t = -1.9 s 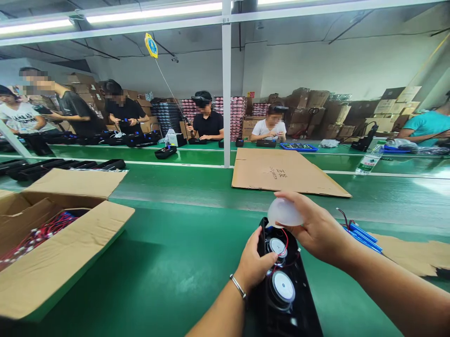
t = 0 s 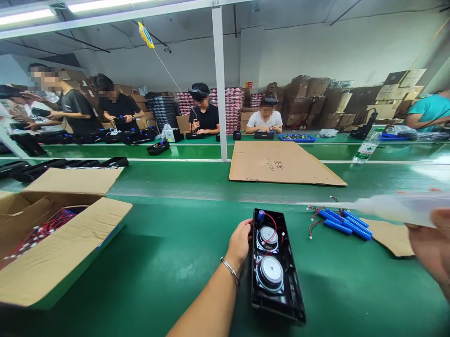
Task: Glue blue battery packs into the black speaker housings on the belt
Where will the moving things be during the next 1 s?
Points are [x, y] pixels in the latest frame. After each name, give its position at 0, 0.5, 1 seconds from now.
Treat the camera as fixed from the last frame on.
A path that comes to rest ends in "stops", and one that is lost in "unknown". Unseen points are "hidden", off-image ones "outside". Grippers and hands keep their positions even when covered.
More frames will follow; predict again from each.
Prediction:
translucent white glue bottle: [408, 208] [446, 245] outside

